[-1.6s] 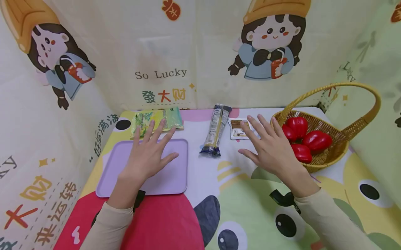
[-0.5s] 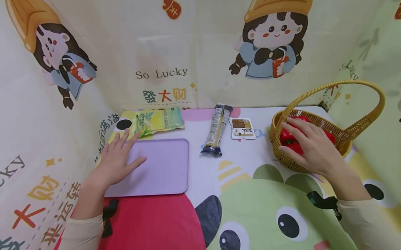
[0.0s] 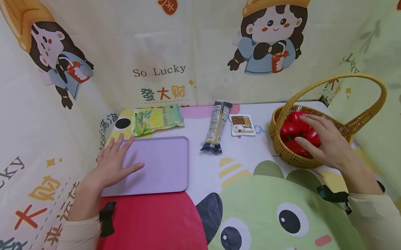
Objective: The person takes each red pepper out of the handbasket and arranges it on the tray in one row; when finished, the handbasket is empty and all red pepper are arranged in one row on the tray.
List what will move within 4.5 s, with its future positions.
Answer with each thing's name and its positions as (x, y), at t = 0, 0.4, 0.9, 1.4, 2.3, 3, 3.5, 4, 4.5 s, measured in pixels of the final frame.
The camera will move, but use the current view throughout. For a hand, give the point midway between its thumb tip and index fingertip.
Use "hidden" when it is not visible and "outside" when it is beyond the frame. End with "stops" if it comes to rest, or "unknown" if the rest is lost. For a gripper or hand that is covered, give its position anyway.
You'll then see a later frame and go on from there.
purple tray: (145, 166) (145, 166) (145, 166) (146, 165) (151, 165) (151, 165) (158, 163) (158, 164) (163, 163)
red bell pepper: (315, 136) (315, 136) (315, 136) (315, 136) (315, 136) (323, 134) (319, 133) (325, 130) (321, 129)
left hand: (136, 151) (131, 152) (118, 161) (115, 167) (117, 169) (116, 170) (120, 174) (116, 176) (123, 176)
right hand: (302, 130) (311, 121) (322, 117) (327, 115) (333, 120) (320, 129) (319, 129) (328, 125) (329, 124)

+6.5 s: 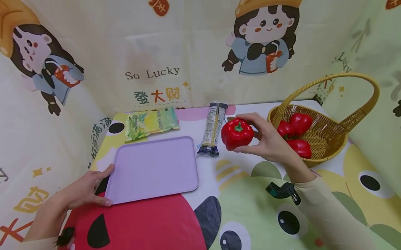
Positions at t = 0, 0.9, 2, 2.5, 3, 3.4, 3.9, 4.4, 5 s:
red bell pepper: (237, 134) (211, 141) (179, 145) (163, 147) (151, 148) (147, 149) (141, 153) (135, 154) (131, 157)
right hand: (238, 134) (210, 141) (175, 146) (160, 147) (146, 148) (143, 148) (136, 153) (130, 156) (126, 157)

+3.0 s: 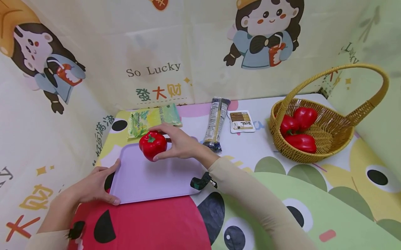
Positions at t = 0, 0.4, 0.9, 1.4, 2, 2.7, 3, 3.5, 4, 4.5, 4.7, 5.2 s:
red bell pepper: (153, 145) (149, 146) (144, 150) (137, 152) (133, 154) stops
right hand: (149, 145) (145, 146) (139, 150) (132, 153) (129, 154) (130, 154) (130, 156) (135, 155) (157, 155) (187, 155) (196, 157) (221, 158)

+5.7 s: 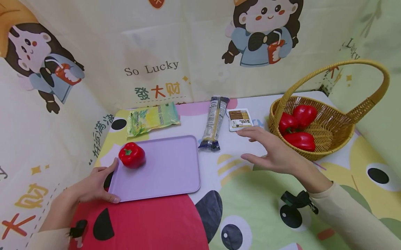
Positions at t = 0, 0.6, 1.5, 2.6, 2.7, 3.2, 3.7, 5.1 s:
red bell pepper: (300, 142) (300, 142) (300, 142) (297, 139) (298, 138) (308, 128) (309, 119) (272, 119)
right hand: (241, 148) (273, 137) (301, 128) (299, 140) (300, 138) (314, 129) (318, 117) (277, 121)

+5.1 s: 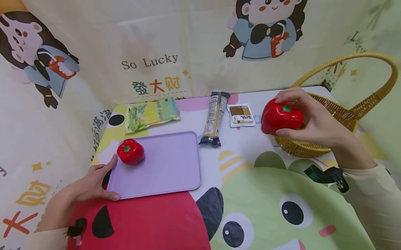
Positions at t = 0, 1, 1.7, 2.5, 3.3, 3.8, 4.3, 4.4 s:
red bell pepper: (283, 117) (224, 111) (194, 117) (169, 131) (157, 143) (154, 146) stops
right hand: (283, 118) (221, 114) (188, 118) (163, 133) (149, 147) (147, 149) stops

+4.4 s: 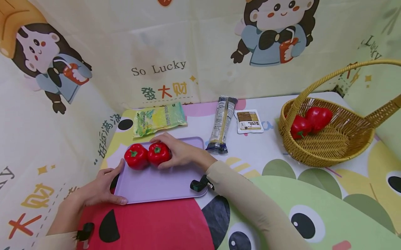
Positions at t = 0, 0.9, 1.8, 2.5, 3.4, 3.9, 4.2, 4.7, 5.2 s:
right hand: (152, 155) (156, 153) (177, 154) (209, 146) (254, 135) (288, 129) (309, 127) (317, 127) (326, 123)

